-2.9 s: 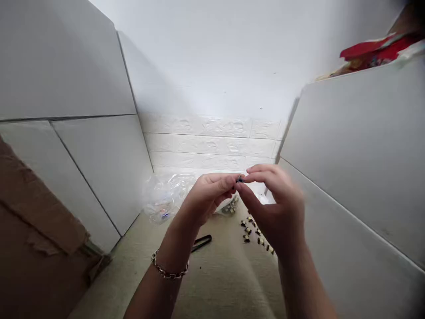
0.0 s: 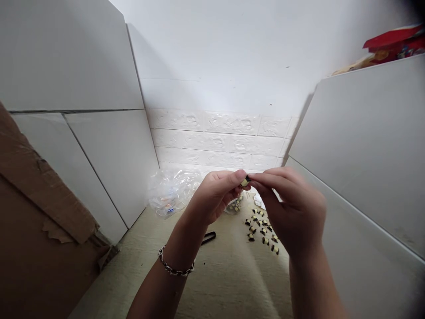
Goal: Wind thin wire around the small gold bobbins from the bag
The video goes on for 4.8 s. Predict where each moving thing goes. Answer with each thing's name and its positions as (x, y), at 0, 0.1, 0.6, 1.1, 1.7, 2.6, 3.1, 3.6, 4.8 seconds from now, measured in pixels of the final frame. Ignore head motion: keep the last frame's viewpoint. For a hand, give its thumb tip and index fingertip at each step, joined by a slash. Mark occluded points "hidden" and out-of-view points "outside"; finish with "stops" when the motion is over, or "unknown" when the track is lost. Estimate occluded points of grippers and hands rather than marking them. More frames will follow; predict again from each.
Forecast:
small yellow and black bobbin: (245, 181) (245, 182) (246, 183) (246, 179) (244, 184) (249, 172) (242, 177) (246, 181) (252, 181)
left hand: (244, 169)/(246, 189) (245, 171)/(246, 189) (249, 172)/(250, 189) (241, 168)/(248, 182) (243, 170)/(245, 187) (245, 181)/(244, 162) (239, 175)/(245, 170) (242, 178)/(251, 174) (249, 177)/(257, 177)
right hand: (258, 184)/(248, 180) (258, 184)/(248, 181) (259, 186)/(250, 183) (256, 181)/(250, 177) (250, 187)/(242, 173) (252, 175)/(249, 165) (252, 183)/(254, 161) (254, 187)/(252, 184) (259, 187)/(255, 182)

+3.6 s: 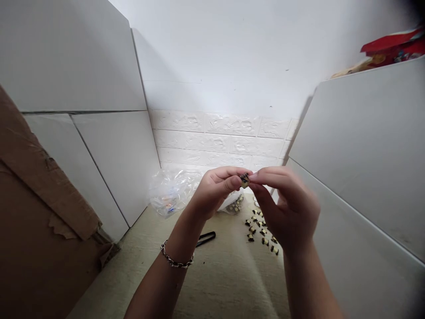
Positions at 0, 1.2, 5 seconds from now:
large clear plastic bag with blue print: (173, 191) (173, 191) (188, 275)
left hand: (241, 177)/(249, 174) (247, 177)/(256, 177) (155, 243)/(163, 230)
right hand: (252, 186)/(250, 182) (257, 186)/(253, 181) (218, 234)/(213, 241)

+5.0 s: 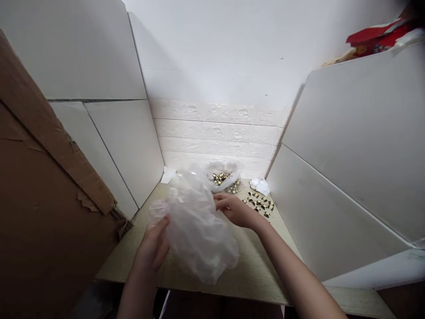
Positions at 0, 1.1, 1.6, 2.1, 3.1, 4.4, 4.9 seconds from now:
large clear plastic bag with blue print: (198, 226) hidden (186, 260) (178, 239) (187, 210) (178, 206) (182, 208)
left hand: (167, 213)/(171, 205) (141, 237)/(131, 208) (191, 211)/(175, 175) (177, 230)/(170, 189) (182, 200)/(174, 178) unknown

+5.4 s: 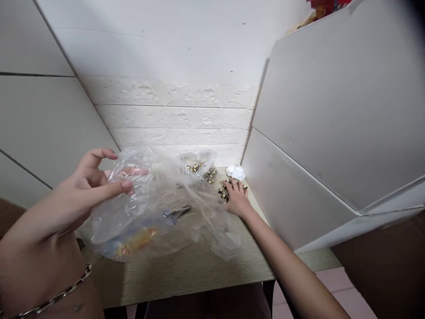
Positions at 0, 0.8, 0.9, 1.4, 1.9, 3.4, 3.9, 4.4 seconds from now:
large clear plastic bag with blue print: (159, 208) (152, 217) (151, 217) (152, 218) (152, 217) (142, 220) (140, 222) (138, 225)
bunch of yellow and black bobbins: (231, 191) (226, 184) (226, 185) (224, 185) (225, 189) (169, 217) (170, 220) (170, 222)
small handful of yellow and black bobbins: hidden hidden hidden hidden hidden (234, 202) (232, 200) (243, 194)
left hand: (128, 185)/(116, 158) (105, 203)/(112, 210) (108, 202)/(116, 209) (107, 199)/(122, 201) (113, 200)/(126, 202) (98, 199)/(94, 197) unknown
right hand: (219, 205)/(223, 181) (231, 186)/(228, 184) (226, 189)/(227, 180) (216, 188)/(220, 180) (222, 189)/(223, 190) (229, 174)/(222, 172) (227, 201)/(226, 202) (242, 178)/(243, 188)

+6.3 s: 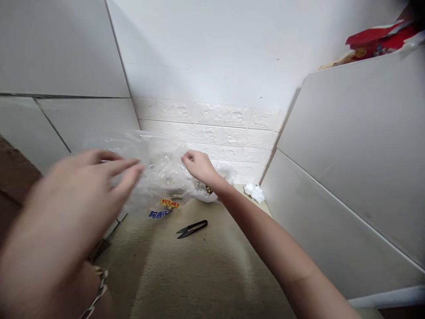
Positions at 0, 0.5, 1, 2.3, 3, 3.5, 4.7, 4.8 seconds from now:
large clear plastic bag with blue print: (154, 173) (166, 190) hidden (165, 185) stops
bunch of yellow and black bobbins: hidden (180, 193) hidden (172, 183) stops
left hand: (139, 166)/(137, 164) (190, 210)/(191, 199) unknown
right hand: (183, 158)/(184, 165) (177, 159)/(178, 158) (219, 178)/(214, 182) (238, 182)/(231, 186) (236, 184)/(233, 189) (237, 184)/(236, 188) (245, 158)/(241, 163) (246, 159)/(242, 164)

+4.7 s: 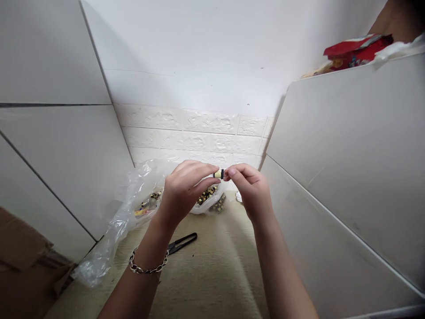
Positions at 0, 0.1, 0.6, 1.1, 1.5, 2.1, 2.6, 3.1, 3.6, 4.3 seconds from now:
small yellow and black bobbin: (219, 174) (219, 175) (223, 175) (226, 176) (227, 173) (231, 180) (230, 180) (227, 180) (224, 173) (212, 169)
left hand: (218, 180)/(218, 172) (218, 181)/(219, 173) (219, 183)/(222, 174) (217, 183)/(225, 175) (219, 183)/(233, 178) (223, 186)/(232, 182) (228, 180)/(234, 185) (224, 175)/(232, 184) (230, 183)/(223, 163) (215, 172)/(213, 165)
right hand: (230, 170)/(226, 175) (231, 171)/(227, 176) (232, 171)/(230, 177) (236, 172)/(234, 173) (232, 173)/(225, 174) (241, 173)/(239, 180) (258, 168)/(245, 161) (234, 175)/(233, 180) (231, 168)/(228, 175) (230, 177)/(228, 171)

